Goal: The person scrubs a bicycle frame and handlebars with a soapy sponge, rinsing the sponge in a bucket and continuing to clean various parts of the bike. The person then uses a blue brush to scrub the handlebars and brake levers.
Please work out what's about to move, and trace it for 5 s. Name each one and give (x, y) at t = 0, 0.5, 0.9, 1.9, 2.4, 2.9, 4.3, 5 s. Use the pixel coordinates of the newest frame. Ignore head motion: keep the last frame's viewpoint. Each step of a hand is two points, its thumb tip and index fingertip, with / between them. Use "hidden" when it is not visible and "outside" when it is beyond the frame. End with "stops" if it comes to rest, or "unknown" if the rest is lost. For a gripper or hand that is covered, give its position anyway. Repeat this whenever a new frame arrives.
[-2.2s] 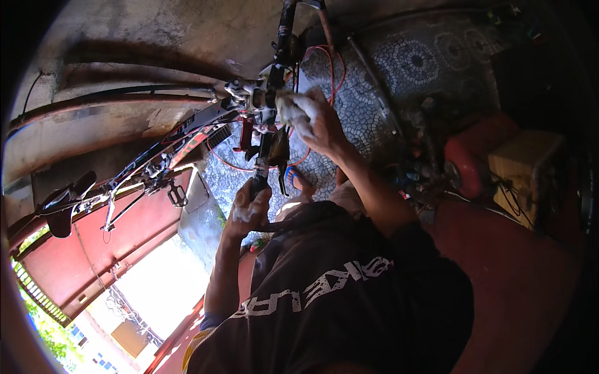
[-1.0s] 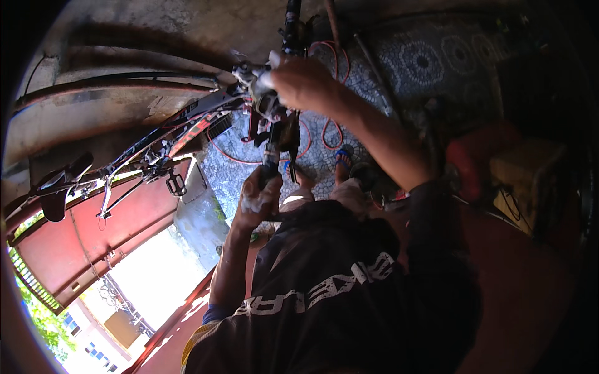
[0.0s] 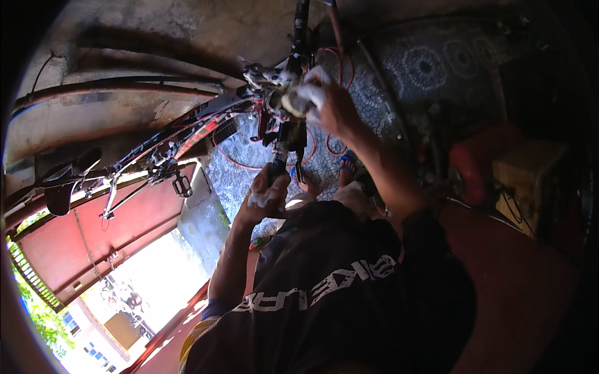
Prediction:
soapy yellow sponge: (298, 100) (303, 106) (316, 83) (318, 100) (336, 70) (310, 89) (352, 63) (346, 81)
left hand: (286, 184)/(283, 174) (289, 109)/(280, 85) (299, 112)/(294, 91) (308, 104)/(302, 80) (306, 102)/(301, 81) (307, 106)/(303, 87) (316, 105)/(305, 93) (313, 110)/(311, 87)
right hand: (308, 109)/(296, 93) (302, 122)/(302, 103) (318, 91)/(317, 77) (321, 106)/(318, 91) (332, 77)/(338, 63) (307, 92)/(313, 73) (349, 56)/(364, 38) (345, 80)/(345, 69)

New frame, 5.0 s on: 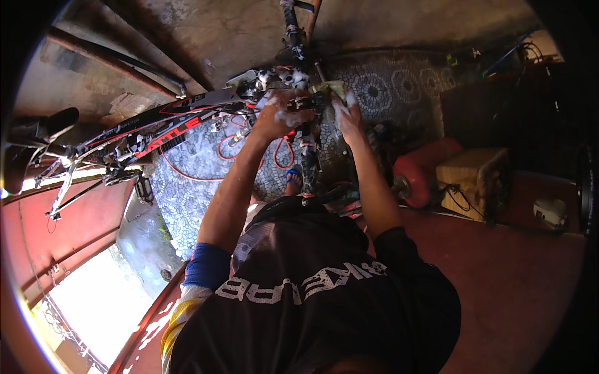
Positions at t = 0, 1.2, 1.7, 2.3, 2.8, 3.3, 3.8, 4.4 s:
soapy yellow sponge: (331, 95) (312, 93) (320, 95) (316, 77) (286, 96) (287, 75) (290, 91) (307, 89)
left hand: (310, 114)/(309, 95) (300, 106)/(298, 103) (291, 110)/(291, 88) (308, 146)/(305, 137) (321, 165)/(310, 148) (324, 167)/(313, 147) (315, 164)/(296, 143) (303, 137)/(289, 124)
right hand: (332, 95)/(331, 86) (306, 95)/(307, 86) (314, 97)/(316, 82) (311, 86)/(314, 67) (300, 111)/(291, 94) (309, 70)/(299, 69) (310, 103)/(297, 102) (319, 102)/(314, 84)

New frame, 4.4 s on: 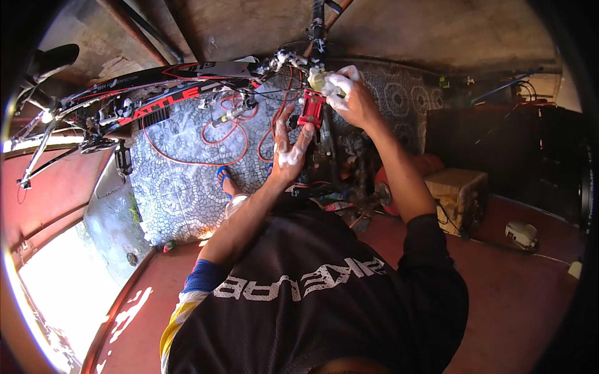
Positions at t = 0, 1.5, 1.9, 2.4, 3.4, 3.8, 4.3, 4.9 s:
black and red bicycle frame with handlebars: (190, 93) (193, 95) (195, 92) (198, 91) (208, 86) (228, 89) (246, 94) (237, 91)
soapy yellow sponge: (321, 82) (328, 104) (321, 99) (308, 108) (317, 187) hidden hidden hidden
left hand: (310, 128)/(294, 113) (318, 126)/(318, 126) (308, 122)/(311, 131) (302, 119)/(305, 130) (220, 90)/(231, 101) (225, 106)/(227, 113) (235, 125)/(235, 133) (232, 127)/(234, 135)
right hand: (330, 97)/(329, 79) (338, 114)/(333, 99) (327, 108)/(324, 90) (323, 115)/(316, 105) (312, 188)/(323, 186) (285, 192)/(289, 191) (280, 189)/(284, 189) (284, 183)/(287, 183)

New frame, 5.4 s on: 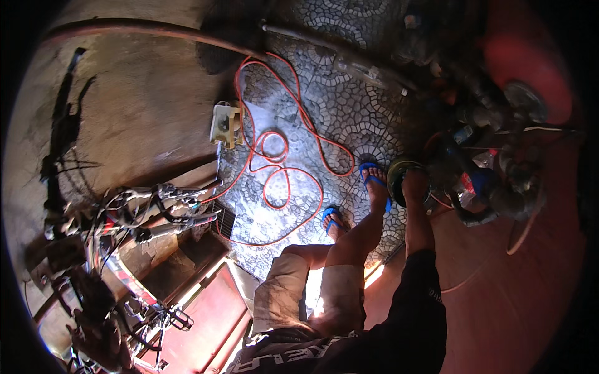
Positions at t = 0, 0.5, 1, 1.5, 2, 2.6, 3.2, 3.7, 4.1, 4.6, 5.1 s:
black and red bicycle frame with handlebars: (117, 266) (86, 289) (91, 312) (109, 297) (111, 302) (89, 312) (86, 308) (85, 311) (89, 303) (97, 292) (97, 302)
blue scrub brush: hidden (432, 193) (50, 286) hidden hidden (50, 215) (33, 215) (22, 252) hidden (444, 256) hidden
white rag: hidden (421, 202) (136, 339) (58, 337) (112, 288) (69, 287) (65, 275) (67, 279) (19, 236) (402, 251) hidden
left hand: (98, 294)/(116, 283) (89, 295)/(114, 290) (84, 304)/(115, 295) (102, 294)/(126, 261) (116, 301)/(127, 293) (65, 298)/(82, 279) (63, 284)/(68, 264) (59, 284)/(66, 259) (60, 279)/(73, 243) (78, 263)/(82, 237) (93, 285)/(89, 294)
right hand: (408, 174)/(412, 169) (446, 192)/(444, 188) unknown

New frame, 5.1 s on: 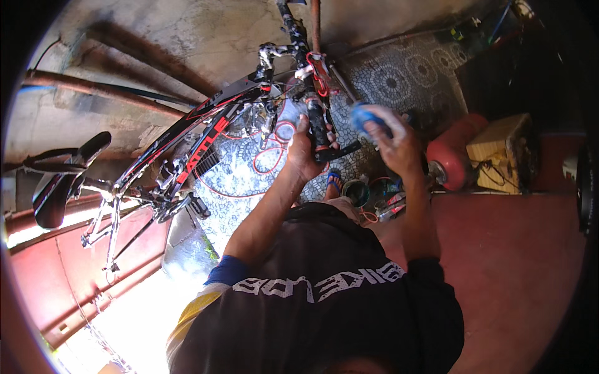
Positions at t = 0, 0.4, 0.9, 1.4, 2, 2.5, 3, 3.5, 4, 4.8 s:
blue scrub brush: (369, 122) (319, 140) (317, 91) (302, 46) (314, 123) (323, 132) (322, 118) (319, 104) (312, 108) (337, 122)
left hand: (301, 116)/(323, 119) (300, 129)/(322, 121) (306, 122)/(323, 124) (326, 138)/(336, 139) (351, 165)/(349, 144) (346, 157)/(342, 133) (337, 153)/(333, 128) (335, 144)/(329, 119) (334, 140)/(328, 119) (346, 149)/(340, 124)
right hand: (365, 130)/(364, 115) (312, 133)/(317, 116) (312, 92)/(321, 78) (301, 55)/(303, 45) (310, 134)/(316, 121) (310, 134)/(323, 117) (317, 126)/(328, 114) (310, 109)/(319, 95) (308, 105)/(320, 95) (325, 117)/(340, 109)

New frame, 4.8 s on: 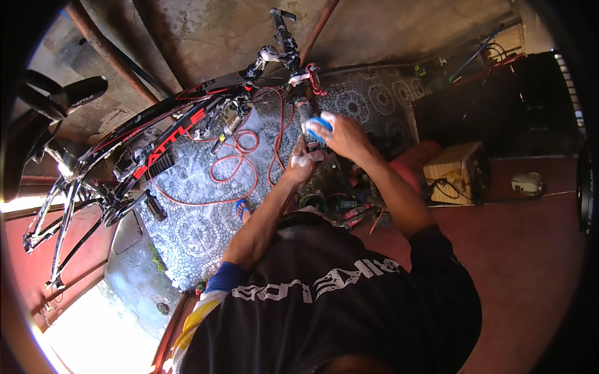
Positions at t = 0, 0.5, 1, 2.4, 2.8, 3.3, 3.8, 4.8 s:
black and red bicycle frame with handlebars: (197, 116) (198, 118) (208, 111) (236, 99) (221, 105) (225, 100) (218, 104) (227, 104)
blue scrub brush: (318, 128) (313, 113) (315, 126) (303, 105) (308, 96) (298, 106) (296, 136) (312, 146)
left hand: (325, 154)/(319, 131) (316, 160)/(309, 134) (308, 159)/(299, 130) (291, 108)/(292, 123) (288, 115)/(286, 125) (286, 106)/(284, 122) (266, 93)/(273, 118) (285, 98)/(284, 117)
right hand: (309, 121)/(321, 117) (308, 112)/(317, 108) (310, 118)/(310, 113) (301, 106)/(302, 104) (302, 98)/(303, 99) (294, 110)/(292, 106) (292, 140)/(295, 131) (313, 144)/(313, 142)

